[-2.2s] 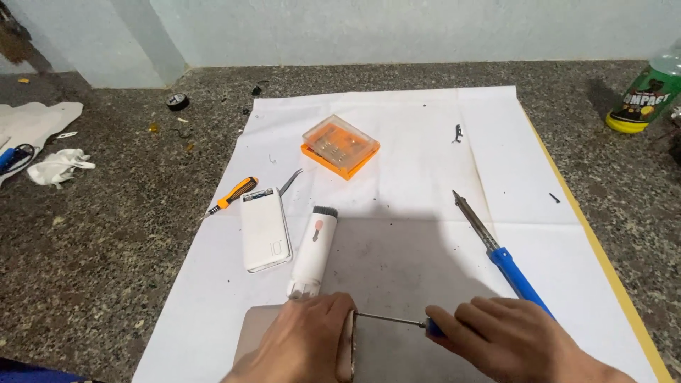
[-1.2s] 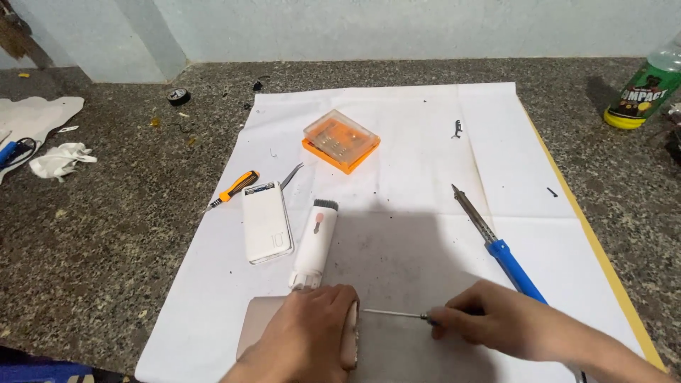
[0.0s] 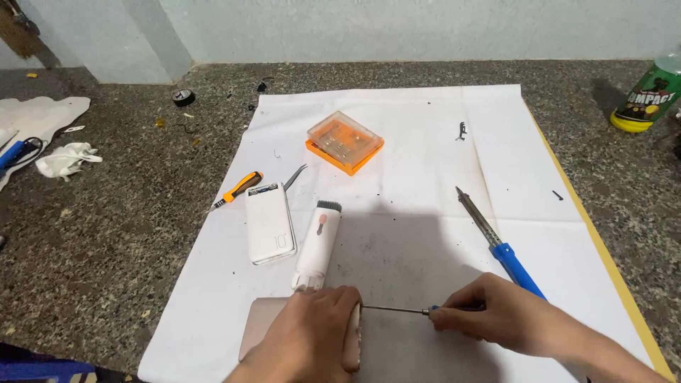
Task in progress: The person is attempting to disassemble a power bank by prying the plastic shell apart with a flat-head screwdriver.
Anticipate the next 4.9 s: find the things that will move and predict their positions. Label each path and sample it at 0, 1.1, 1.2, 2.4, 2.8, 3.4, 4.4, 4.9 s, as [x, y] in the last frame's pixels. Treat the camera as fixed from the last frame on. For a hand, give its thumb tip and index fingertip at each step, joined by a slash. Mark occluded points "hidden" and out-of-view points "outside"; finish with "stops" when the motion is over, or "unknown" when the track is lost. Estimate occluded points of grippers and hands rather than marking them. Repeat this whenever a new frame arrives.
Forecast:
blue and grey handled screwdriver: [436, 312] [425, 300] [429, 278] [454, 187] [468, 186] [453, 188] [456, 191] [479, 189]
rose-gold power bank: [300, 332] [321, 319] [339, 310] [367, 290] stops
left hand: [345, 338]/[348, 324] [332, 321]/[337, 312] [368, 328]/[361, 277] [403, 265]/[405, 263] [402, 272]/[408, 261] [401, 266]/[403, 260] stops
right hand: [428, 317]/[464, 340] [445, 320]/[436, 294] [452, 304]/[468, 289] [529, 37]/[513, 126] [551, 29]/[532, 131] [530, 36]/[502, 139] [534, 43]/[503, 143] [579, 52]/[543, 135]

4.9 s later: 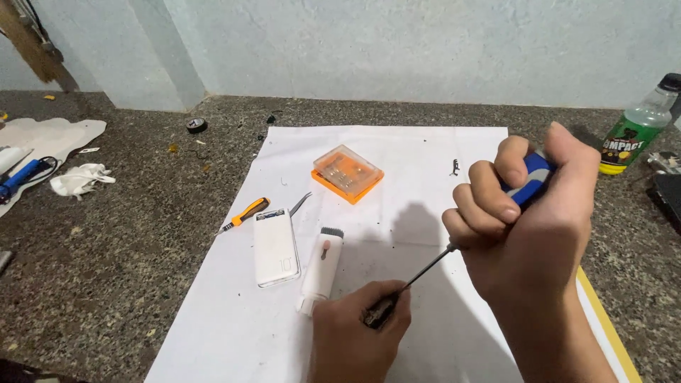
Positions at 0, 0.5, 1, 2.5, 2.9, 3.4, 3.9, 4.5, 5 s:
blue and grey handled screwdriver: [472, 230] [438, 233] [413, 234] [406, 234] [465, 249] [454, 290] stops
rose-gold power bank: [377, 317] [377, 318] [373, 312] [368, 312] [361, 322] [377, 332] [374, 332] [368, 260] [375, 273]
left hand: [407, 296]/[406, 290] [411, 294]/[406, 288] [402, 286]/[400, 294] [398, 285]/[394, 292] [399, 315]/[389, 298] [403, 330]/[405, 308] [412, 317]/[401, 301] [393, 248]/[390, 235] [401, 268]/[399, 250]
right hand: [546, 128]/[522, 190] [469, 130]/[445, 180] [446, 134]/[401, 195] [425, 121]/[389, 196] [453, 207]/[443, 234] [439, 333]/[446, 309] unknown

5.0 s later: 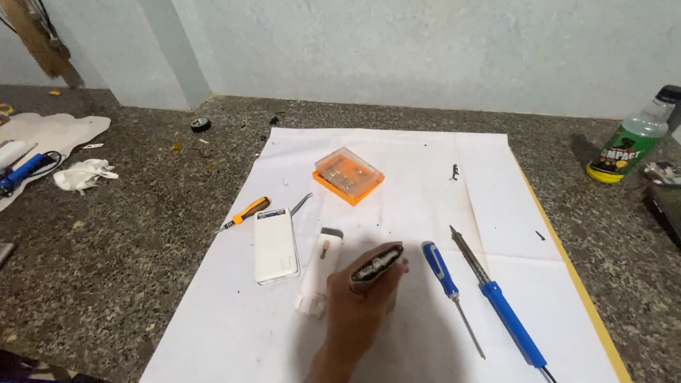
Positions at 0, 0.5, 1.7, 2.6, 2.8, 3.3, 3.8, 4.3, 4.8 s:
blue and grey handled screwdriver: [452, 293] [452, 293] [472, 255] [488, 239] [490, 228] [480, 227] [477, 229] [468, 235] [488, 235]
rose-gold power bank: [377, 272] [382, 278] [368, 273] [392, 299] stops
left hand: [402, 267]/[400, 250] [402, 272]/[403, 252] [400, 260]/[399, 250] [422, 296]/[430, 294] [429, 310]/[431, 301] [427, 288]/[428, 292] [424, 291]/[427, 290] [427, 289]/[428, 285] [427, 286]/[425, 287]

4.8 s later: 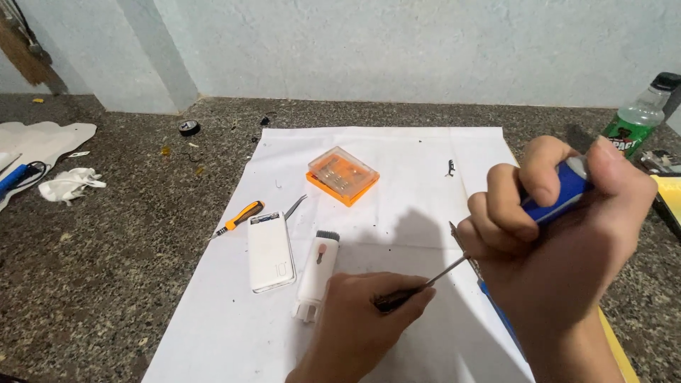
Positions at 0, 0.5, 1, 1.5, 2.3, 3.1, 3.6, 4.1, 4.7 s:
blue and grey handled screwdriver: [494, 239] [496, 244] [499, 242] [498, 245] [501, 256] [516, 261] [520, 258] [519, 253] [514, 260]
rose-gold power bank: [392, 305] [393, 312] [393, 311] [394, 313] [396, 315] stops
left hand: [429, 291]/[426, 291] [433, 299]/[429, 290] [433, 298]/[429, 293] [434, 301]/[429, 297] [435, 302]/[431, 299] [441, 307]/[432, 301] stops
right hand: [594, 150]/[547, 206] [605, 155]/[556, 213] [609, 161]/[553, 215] [592, 164]/[542, 223] [607, 187]/[547, 249] [636, 183]/[579, 246] [643, 179]/[590, 235] [634, 179]/[587, 224] [624, 193]/[563, 253]

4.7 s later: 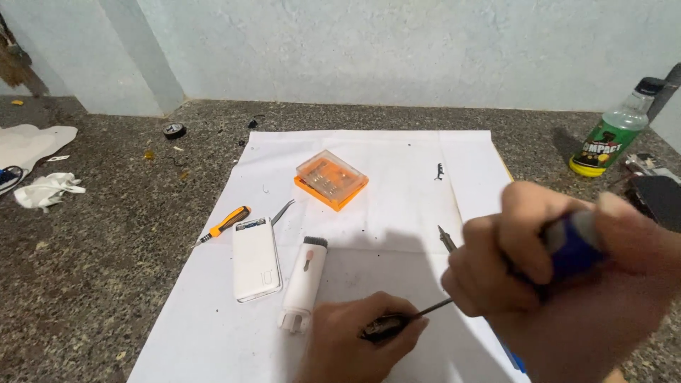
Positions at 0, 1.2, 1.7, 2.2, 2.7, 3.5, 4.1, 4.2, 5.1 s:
blue and grey handled screwdriver: [495, 280] [475, 271] [461, 240] [418, 227] [412, 217] [415, 228] [416, 224] [416, 228] [414, 238]
rose-gold power bank: [383, 332] [380, 322] [398, 290] [386, 295] [381, 291] [386, 291] [387, 289] [385, 291] [380, 292]
left hand: [423, 321]/[411, 316] [421, 316]/[406, 313] [443, 279]/[456, 265] [399, 270]/[436, 278] [397, 272]/[415, 298] [409, 266]/[423, 295] [405, 269]/[421, 291] [407, 270]/[421, 291] [408, 267]/[417, 302]
right hand: [607, 213]/[546, 271] [548, 182]/[501, 249] [515, 141]/[479, 215] [425, 114]/[440, 184] [426, 109]/[414, 169] [425, 114]/[390, 161] [422, 101]/[383, 159] [427, 114]/[404, 153] [427, 118]/[396, 159]

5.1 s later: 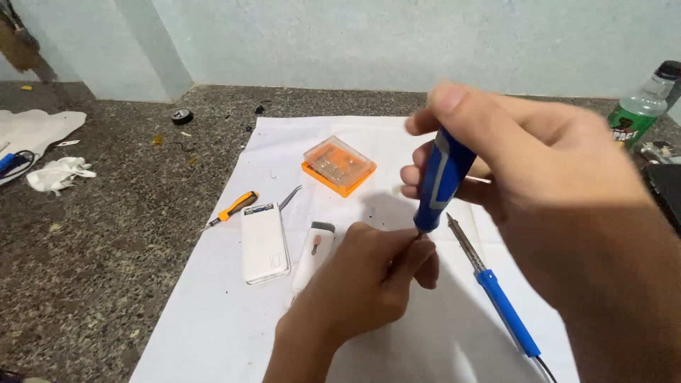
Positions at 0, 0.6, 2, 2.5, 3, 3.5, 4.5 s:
blue and grey handled screwdriver: [428, 216] [431, 216] [433, 212] [436, 214] [442, 212] [430, 211] [427, 208]
left hand: [419, 248]/[427, 283] [420, 248]/[420, 291] [404, 254]/[412, 281] [401, 259]/[412, 282] [405, 255]/[416, 276] [404, 252]/[414, 281] [413, 248]/[422, 275]
right hand: [445, 91]/[410, 136] [467, 114]/[463, 155] [440, 72]/[416, 139] [451, 99]/[442, 170] [464, 96]/[421, 140] [436, 89]/[401, 107] [443, 87]/[405, 132]

